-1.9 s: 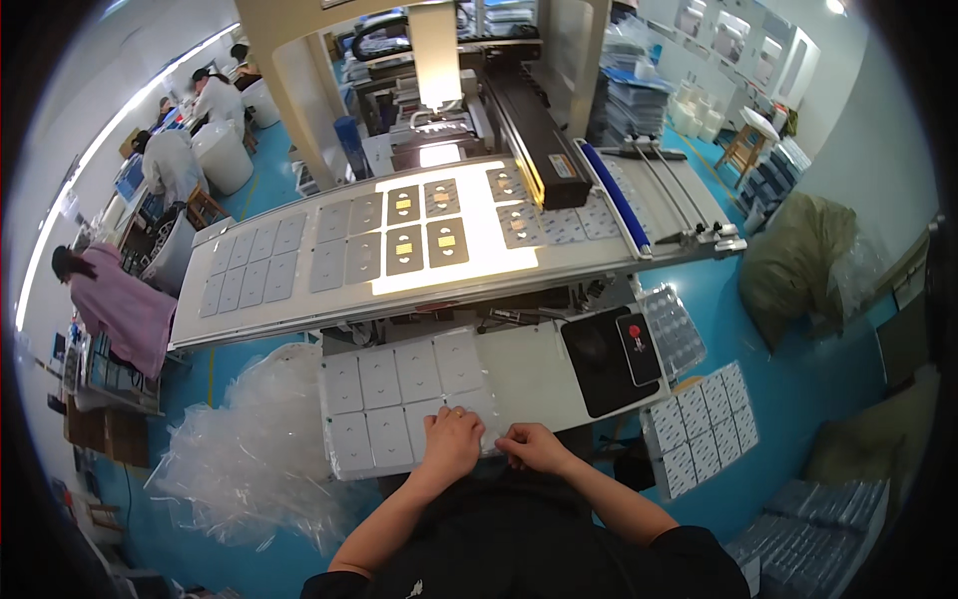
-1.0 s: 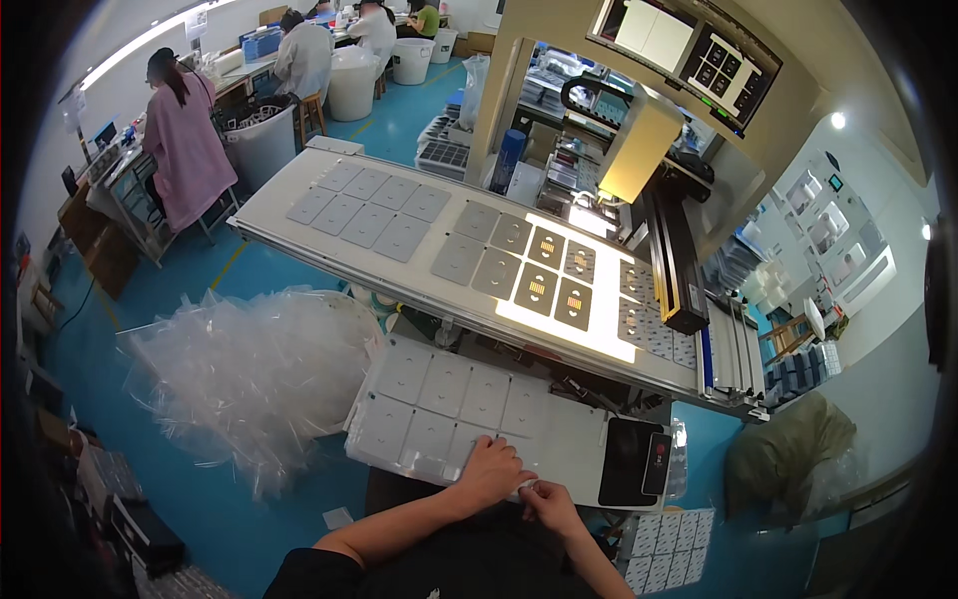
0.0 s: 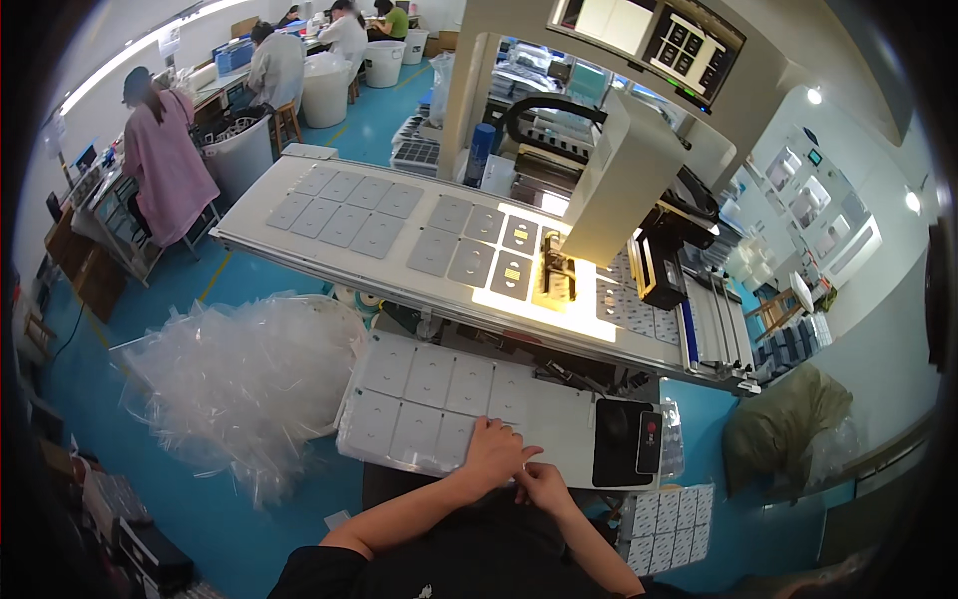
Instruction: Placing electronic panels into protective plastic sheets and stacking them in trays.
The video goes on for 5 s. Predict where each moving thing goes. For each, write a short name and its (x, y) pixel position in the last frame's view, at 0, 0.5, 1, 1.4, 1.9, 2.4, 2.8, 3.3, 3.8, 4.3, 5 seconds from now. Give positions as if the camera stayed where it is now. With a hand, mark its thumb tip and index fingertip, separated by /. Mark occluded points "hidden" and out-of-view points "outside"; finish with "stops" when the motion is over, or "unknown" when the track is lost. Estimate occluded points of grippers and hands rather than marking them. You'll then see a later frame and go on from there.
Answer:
clear plastic film: (442, 407) (437, 408) (443, 408) (449, 407) (443, 410) (434, 404) (421, 410) (301, 366) (229, 316) (93, 222) (202, 384)
left hand: (537, 450)/(510, 446) (493, 404)/(467, 409) (492, 410)/(466, 408) (491, 405)/(478, 412) (503, 408)/(481, 409) (490, 399)/(475, 402) (476, 393)/(462, 397) (276, 303)/(261, 315) (206, 240)/(188, 250) (104, 235)/(101, 218) (248, 376)/(209, 365)
right hand: (512, 469)/(515, 485) (501, 470)/(506, 486) (502, 470)/(508, 485) (501, 469)/(507, 486) (506, 458)/(510, 477) (482, 438)/(518, 402) (452, 437)/(496, 389) (454, 436)/(493, 385) (454, 434)/(491, 385) (462, 433)/(496, 385) (493, 432)/(516, 391)

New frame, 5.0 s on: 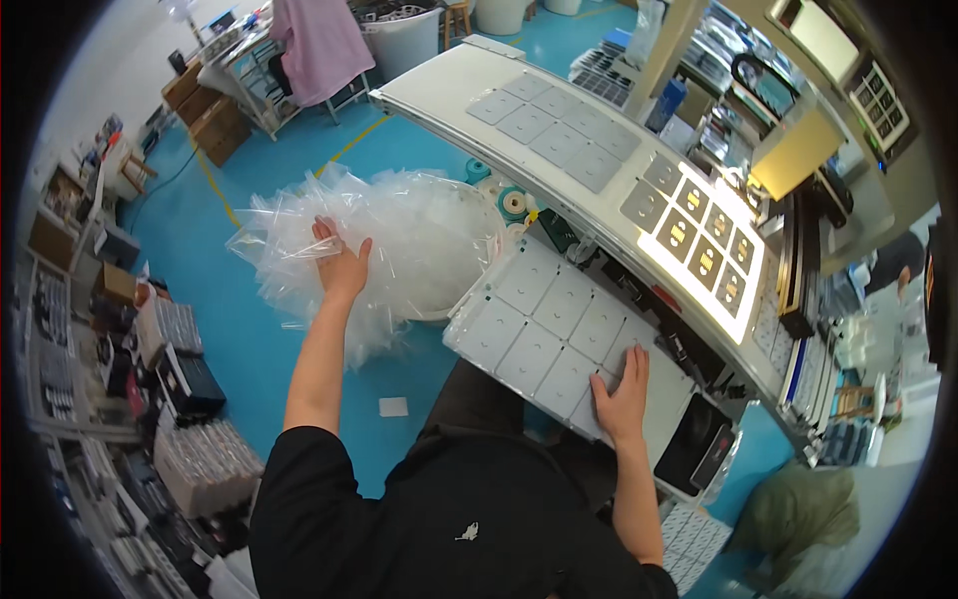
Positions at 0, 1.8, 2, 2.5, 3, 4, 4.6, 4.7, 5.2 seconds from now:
sheet of eight grey panels: (560, 340) (552, 337) (552, 334) (550, 332) (550, 331) (551, 332) (530, 327) (528, 324) (519, 324)
left hand: (367, 241)/(328, 220) (464, 334)/(468, 314) (467, 328)/(471, 309) (468, 312)/(466, 300) (466, 313)/(463, 302) (468, 313)/(464, 301) (457, 311)/(460, 302) stops
right hand: (595, 380)/(632, 349) (601, 398)/(597, 393) (605, 392)/(598, 402) (607, 391)/(598, 399) (609, 391)/(600, 399) (608, 391)/(598, 397) (826, 401)/(824, 402) (825, 407)/(826, 411) (806, 404)/(806, 409)

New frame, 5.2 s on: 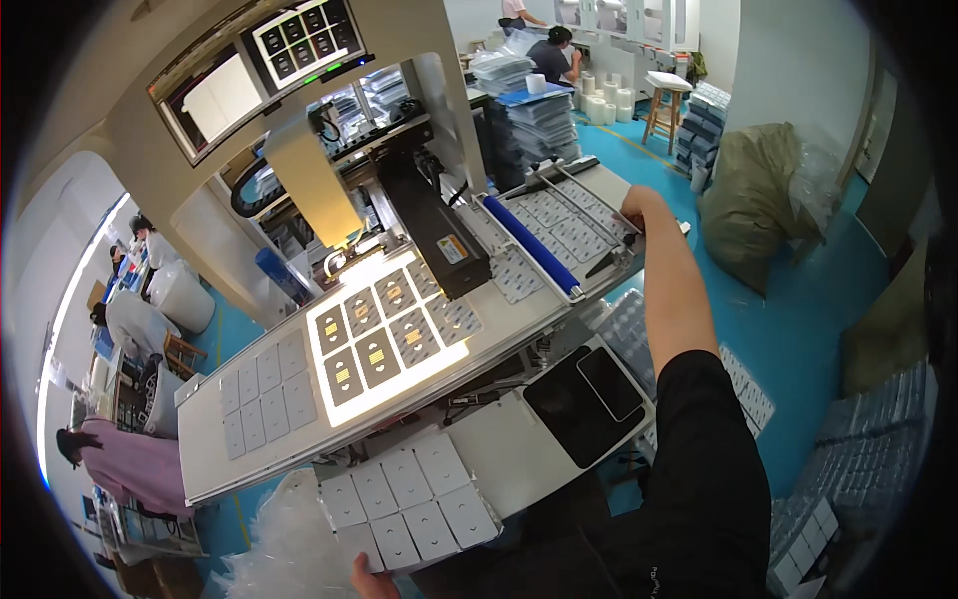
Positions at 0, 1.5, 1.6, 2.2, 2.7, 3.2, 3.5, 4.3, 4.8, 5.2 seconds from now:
sheet of eight grey panels: (403, 509) (402, 499) (407, 497) (399, 498) (408, 503) (257, 562) (200, 554) (183, 416) (228, 425) (229, 419)
panel sheet with blue-printed white backing: (560, 237) (722, 424) (714, 433) (709, 431) (690, 440) stops
left hand: (362, 553)/(366, 546) (352, 551)/(358, 544) (353, 548)/(360, 542) (350, 551)/(353, 545) (365, 557)/(364, 557) outside/(234, 589) (150, 570)/(150, 558) (131, 448)/(137, 442) (208, 480)/(204, 474) (201, 460)/(197, 472)
right hand: (621, 216)/(629, 214) (789, 346)/(787, 346) (777, 370)/(775, 370) (769, 382)/(768, 381) (768, 359)/(769, 357) (601, 383)/(600, 380) (509, 466)/(510, 459) (522, 459)/(530, 456) (519, 469)/(525, 462) (521, 467)/(529, 460)

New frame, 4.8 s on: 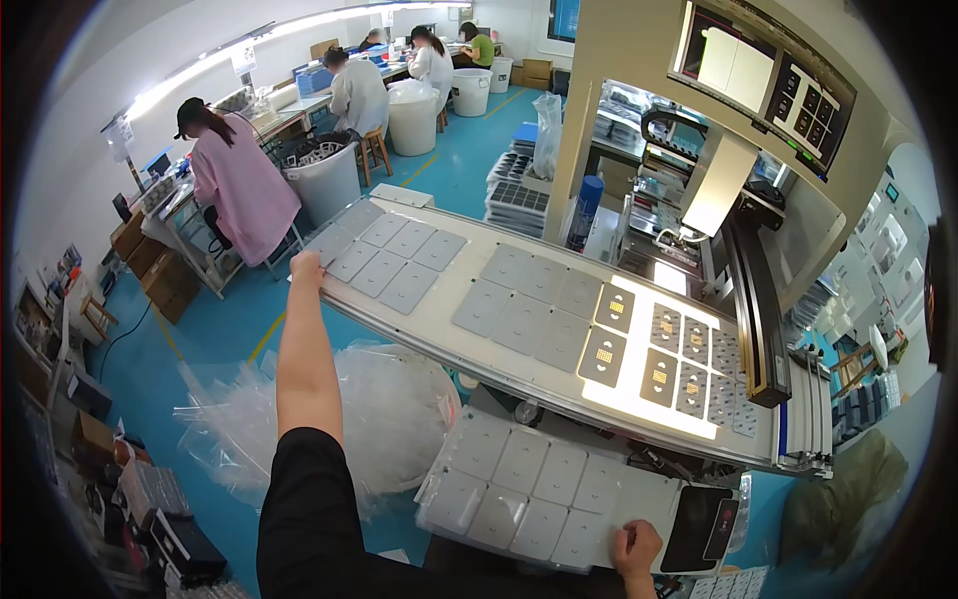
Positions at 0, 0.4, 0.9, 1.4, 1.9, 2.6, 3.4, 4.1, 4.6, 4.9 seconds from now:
sheet of eight grey panels: (383, 250) (395, 250) (377, 248) (433, 274) stops
left hand: (313, 270)/(314, 261) (332, 253)/(313, 255) (381, 264)/(335, 266) (577, 541)/(579, 501) (572, 566)/(592, 522) (578, 564)/(583, 553) (579, 561)/(574, 556) stops

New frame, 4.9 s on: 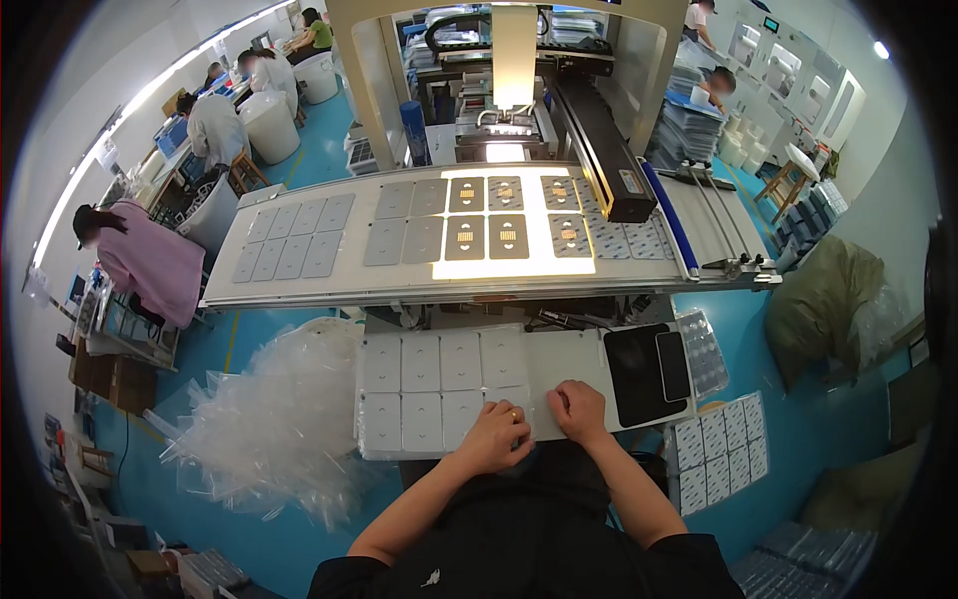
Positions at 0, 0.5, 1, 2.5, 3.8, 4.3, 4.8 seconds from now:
right hand: (551, 393)/(559, 397) (554, 393)/(561, 396) (558, 393)/(565, 397) (561, 401)/(571, 397) (552, 395)/(560, 396) (552, 403)/(557, 406) (531, 456)/(526, 456)

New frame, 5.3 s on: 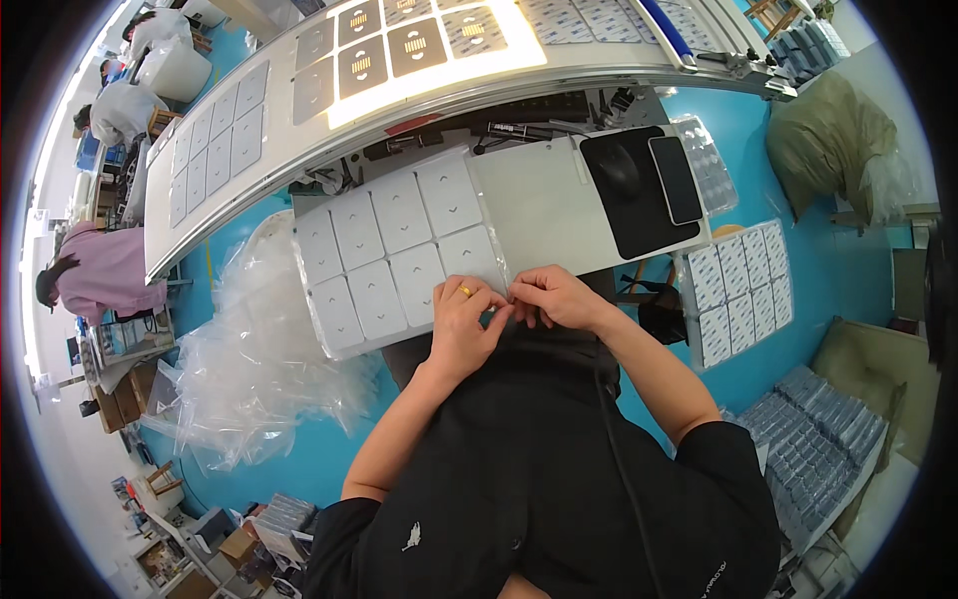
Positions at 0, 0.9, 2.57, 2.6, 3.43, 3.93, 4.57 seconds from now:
left hand: (505, 309)/(500, 308) (482, 289)/(479, 290) (465, 270)/(463, 259) (468, 267)/(463, 256) (432, 215)/(398, 228) (425, 220)/(420, 235) (453, 200)/(443, 213)
right hand: (513, 290)/(514, 308) (504, 292)/(518, 307) (497, 289)/(516, 306) (497, 288)/(516, 306) (494, 290)/(519, 306) (498, 286)/(518, 270) (477, 257)/(485, 209)

